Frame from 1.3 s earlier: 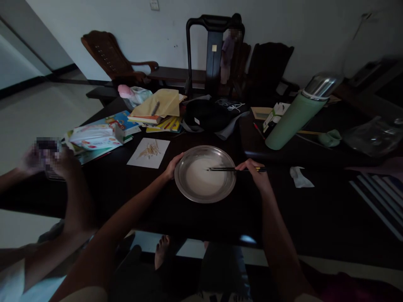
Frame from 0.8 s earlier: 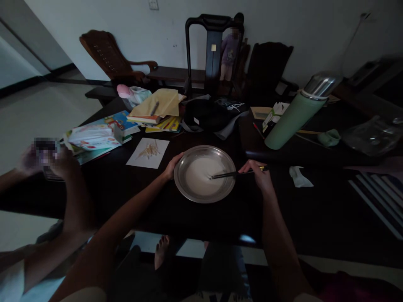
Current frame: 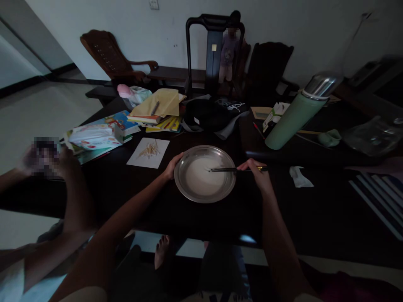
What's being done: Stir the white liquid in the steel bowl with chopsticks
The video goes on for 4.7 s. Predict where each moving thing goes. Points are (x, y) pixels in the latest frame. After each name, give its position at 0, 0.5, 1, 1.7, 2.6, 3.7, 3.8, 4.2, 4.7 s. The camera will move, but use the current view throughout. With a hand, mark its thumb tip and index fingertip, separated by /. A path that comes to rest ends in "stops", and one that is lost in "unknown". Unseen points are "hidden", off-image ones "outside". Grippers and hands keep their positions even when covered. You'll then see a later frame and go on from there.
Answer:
right hand: (246, 161)/(241, 172) (248, 162)/(243, 173) (243, 163)/(239, 175) (246, 161)/(241, 171) (247, 160)/(242, 172) (238, 164)/(233, 172) (246, 161)/(240, 171) stops

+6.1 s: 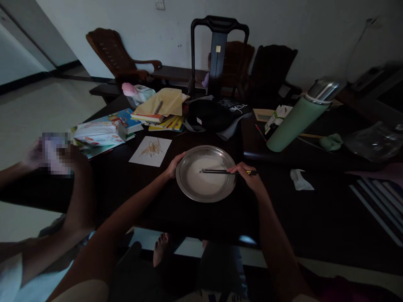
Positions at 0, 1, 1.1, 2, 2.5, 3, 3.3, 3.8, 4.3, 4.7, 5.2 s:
pair of dark chopsticks with gold ends: (229, 172) (238, 172) (235, 176) (230, 177) (228, 174) (229, 170) (232, 175) (228, 174) (230, 170) (227, 174) (233, 169)
right hand: (239, 167)/(233, 174) (250, 162)/(243, 173) (246, 164)/(241, 176) (241, 167)/(237, 177) (238, 167)/(234, 175) (238, 167)/(233, 173) (241, 166)/(237, 176) (239, 167)/(234, 175) (240, 166)/(235, 173) (237, 168)/(232, 175) (243, 165)/(237, 173)

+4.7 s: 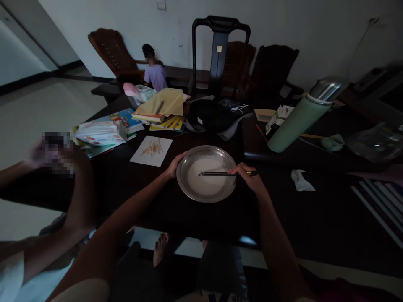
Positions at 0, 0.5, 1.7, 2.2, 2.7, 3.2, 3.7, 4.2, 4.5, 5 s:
pair of dark chopsticks with gold ends: (228, 174) (234, 169) (230, 171) (234, 168) (239, 170) (239, 175) (233, 174) (228, 176) (240, 174) (235, 177)
right hand: (238, 168)/(233, 175) (244, 165)/(238, 173) (243, 166)/(235, 173) (246, 164)/(238, 172) (252, 162)/(243, 172) (252, 164)/(244, 175) (242, 165)/(235, 175) (241, 168)/(233, 177) (253, 163)/(244, 176) (248, 167)/(240, 179)

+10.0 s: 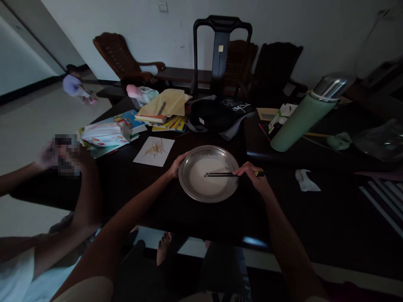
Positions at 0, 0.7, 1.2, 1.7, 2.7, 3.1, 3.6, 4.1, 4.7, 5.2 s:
pair of dark chopsticks with gold ends: (234, 174) (241, 175) (241, 176) (239, 176) (235, 174) (233, 174) (236, 172) (242, 175) (235, 179) (231, 176)
right hand: (246, 167)/(240, 176) (254, 164)/(246, 176) (254, 165)/(246, 178) (250, 167)/(242, 178) (245, 169)/(239, 177) (245, 168)/(239, 177) (247, 167)/(240, 176) (253, 165)/(245, 176) (247, 169)/(241, 180) (243, 170)/(237, 179)

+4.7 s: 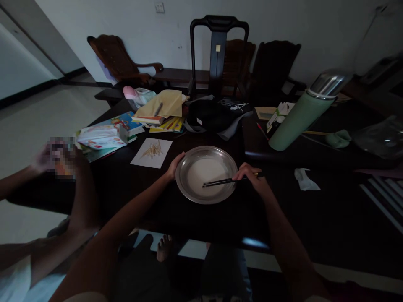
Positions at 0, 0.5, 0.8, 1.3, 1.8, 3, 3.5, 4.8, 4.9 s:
pair of dark chopsticks with gold ends: (232, 180) (229, 177) (236, 179) (230, 178) (231, 174) (229, 174) (235, 172) (239, 173) (236, 177)

